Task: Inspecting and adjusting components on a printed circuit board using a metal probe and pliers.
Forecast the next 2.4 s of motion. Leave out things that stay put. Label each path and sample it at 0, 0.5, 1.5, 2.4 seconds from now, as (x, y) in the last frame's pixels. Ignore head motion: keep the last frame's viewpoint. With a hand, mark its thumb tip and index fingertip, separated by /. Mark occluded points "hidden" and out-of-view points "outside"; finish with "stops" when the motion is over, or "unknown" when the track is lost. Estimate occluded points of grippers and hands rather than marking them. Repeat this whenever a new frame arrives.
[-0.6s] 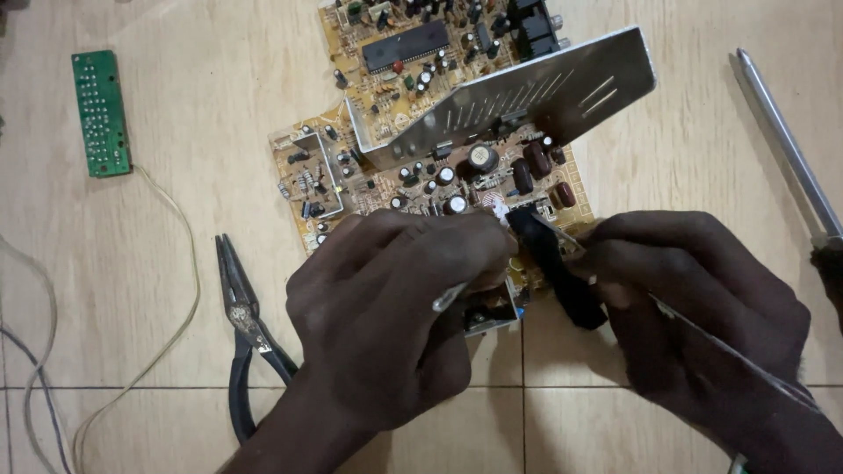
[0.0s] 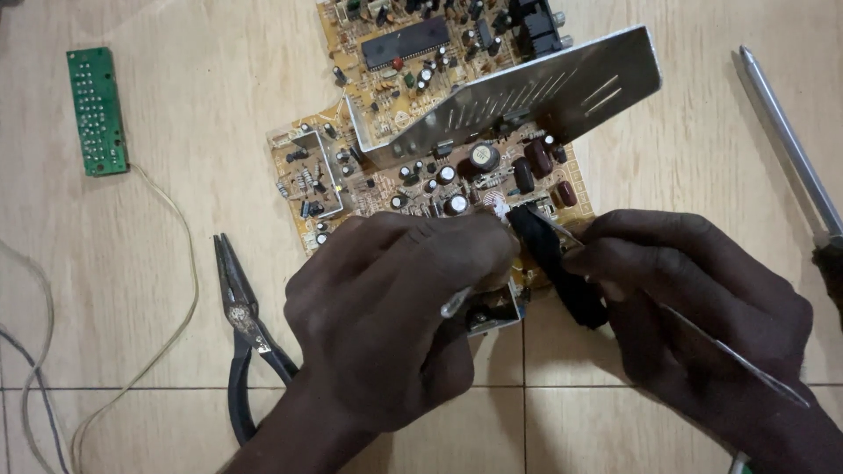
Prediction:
long thin metal probe: (669, 312) (629, 331) hidden (632, 345)
metal tool with rounded end: (465, 296) (466, 299) (462, 301) (447, 308)
left hand: (443, 311)/(503, 255) (444, 291)/(504, 256) (479, 334)/(501, 246) (461, 280)/(504, 267)
right hand: (613, 262)/(574, 256) (570, 304)/(557, 267) (596, 314)/(593, 252) (586, 338)/(547, 268)

